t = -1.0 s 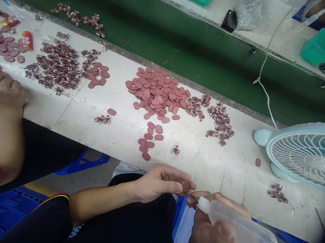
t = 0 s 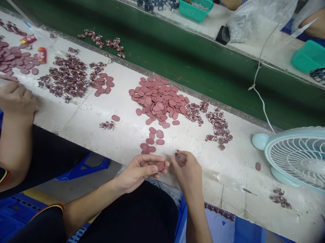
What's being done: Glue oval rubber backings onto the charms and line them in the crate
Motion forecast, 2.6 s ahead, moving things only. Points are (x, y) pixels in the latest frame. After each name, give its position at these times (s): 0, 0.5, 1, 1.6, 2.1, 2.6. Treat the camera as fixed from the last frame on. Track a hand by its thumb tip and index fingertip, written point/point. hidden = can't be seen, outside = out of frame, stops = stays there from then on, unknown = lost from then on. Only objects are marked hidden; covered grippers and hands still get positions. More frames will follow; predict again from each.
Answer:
pink oval rubber backing: (160, 166) (172, 179) (179, 184) (189, 191) (217, 227) (204, 214)
small red and silver charm: (178, 156) (182, 183) (187, 186) (204, 197) (224, 231) (208, 217)
left hand: (159, 169)/(164, 160) (170, 184)/(174, 171) (178, 191)/(175, 188) (186, 198)/(186, 194) (172, 176)/(175, 174) (171, 173)/(175, 173)
right hand: (173, 159)/(179, 156) (181, 187)/(179, 181) (182, 191)/(181, 184) (193, 196)/(191, 190) (218, 228)/(217, 226) (202, 212)/(205, 212)

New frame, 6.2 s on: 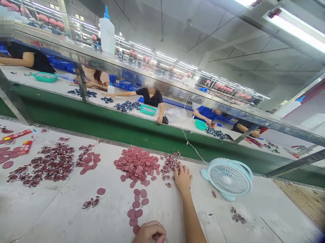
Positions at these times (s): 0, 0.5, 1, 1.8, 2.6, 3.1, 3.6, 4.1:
clear plastic glue bottle: (204, 218) (204, 218) (204, 218) (204, 218) (204, 218) (208, 221) (198, 234) (210, 234)
pile of red and silver charms: (181, 175) (173, 198) (174, 201) (174, 202) (176, 211) stops
pink oval rubber backing: hidden hidden hidden hidden (140, 196) (141, 190) (169, 234) (176, 233)
left hand: (167, 240)/(167, 240) (164, 240)/(166, 242) (165, 240)/(167, 241) (174, 210)/(171, 189) (139, 193)/(142, 193) (143, 193)/(145, 187) (168, 229)/(168, 225) (175, 231)/(176, 225)
right hand: (176, 169)/(180, 165) (170, 178)/(174, 175) (179, 152)/(182, 151) (178, 195)/(181, 188) unknown

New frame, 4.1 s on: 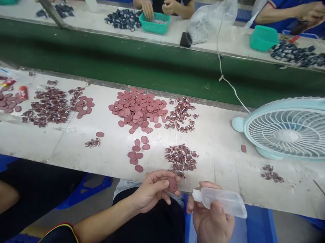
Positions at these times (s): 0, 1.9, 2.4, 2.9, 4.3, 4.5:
clear plastic glue bottle: (221, 201) (210, 206) (213, 209) (219, 208) (237, 176) (237, 176)
small red and silver charm: hidden hidden hidden hidden (186, 200) (178, 193)
left hand: (171, 182)/(175, 176) (169, 189)/(176, 179) (168, 188)/(175, 179) (167, 187)/(175, 178) (165, 189)/(168, 178) (167, 194)/(168, 182)
right hand: (217, 199)/(205, 186) (197, 195)/(192, 183) (202, 200)/(196, 190) (214, 201)/(204, 185) (185, 202)/(183, 191) (178, 198)/(174, 188)

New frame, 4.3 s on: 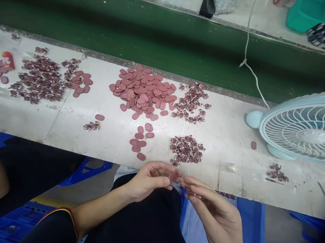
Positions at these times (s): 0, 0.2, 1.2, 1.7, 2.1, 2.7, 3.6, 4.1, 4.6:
clear plastic glue bottle: (244, 173) (244, 173) (244, 173) (244, 173) (244, 173) (244, 173) (244, 173) (255, 205) (245, 226)
pink oval rubber backing: (174, 176) (175, 179) (179, 181) (204, 187) (244, 221) (214, 200) hidden hidden hidden
small red and silver charm: (193, 194) (185, 187) (184, 181) (210, 188) (247, 226) (214, 200) hidden hidden hidden
pink oval rubber backing: hidden hidden hidden hidden (149, 139) (154, 143) (177, 187) (189, 187) (190, 193)
left hand: (171, 181)/(174, 170) (174, 187)/(175, 175) (178, 188)/(176, 185) (161, 157)/(164, 152) (154, 140)/(154, 137) (159, 147)/(160, 141) (174, 184)/(179, 178) (186, 193)/(189, 181) (189, 201)/(192, 185)
right hand: (191, 196)/(191, 185) (184, 192)/(182, 182) (183, 188)/(183, 182) (210, 192)/(212, 186) (248, 226)/(249, 226) (214, 198)/(215, 196) (263, 195)/(234, 175) (271, 213)/(236, 190) (236, 214)/(232, 202)

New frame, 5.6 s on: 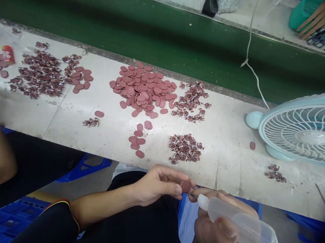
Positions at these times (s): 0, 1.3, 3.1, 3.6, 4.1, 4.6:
clear plastic glue bottle: (236, 219) (238, 175) stops
pink oval rubber backing: (186, 186) (161, 163) hidden (209, 210) (205, 203) hidden
small red and silver charm: hidden (176, 165) hidden (211, 213) (205, 203) hidden
pink oval rubber backing: hidden hidden (149, 125) (144, 127) (148, 133) (160, 155)
left hand: (184, 193)/(188, 179) (160, 165)/(164, 157) (150, 131)/(152, 128) (150, 129)/(146, 124) (153, 136)/(151, 129) (161, 157)/(161, 152)
right hand: (228, 215)/(223, 196) (177, 170)/(176, 166) unknown

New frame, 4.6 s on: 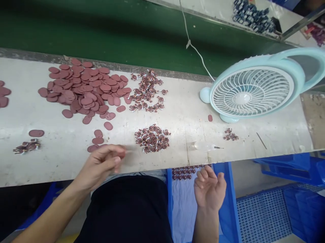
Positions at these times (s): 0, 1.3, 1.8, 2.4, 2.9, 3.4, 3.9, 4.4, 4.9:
clear plastic glue bottle: (204, 146) (177, 179) (178, 181) (198, 163) (195, 149) stops
pink oval rubber backing: (119, 155) (139, 171) (139, 170) (137, 168) (115, 155) (119, 158) (126, 163) (136, 169) (136, 168)
small red and silver charm: hidden hidden hidden hidden hidden (151, 156) (153, 164) (141, 166) (140, 165)
left hand: (120, 158)/(120, 152) (135, 178)/(147, 163) (135, 175)/(145, 161) (133, 173)/(143, 159) (113, 159)/(118, 149) (116, 161)/(122, 153) (124, 169)/(129, 158) (133, 176)/(133, 171) (135, 172)/(135, 173)
right hand: (219, 172)/(204, 166) (160, 177)/(165, 165) (161, 178)/(166, 165) (193, 161)/(180, 155) (187, 157)/(189, 144) (152, 160)/(153, 158) (149, 167)/(152, 161) (143, 174)/(141, 167) (140, 172)/(138, 167)

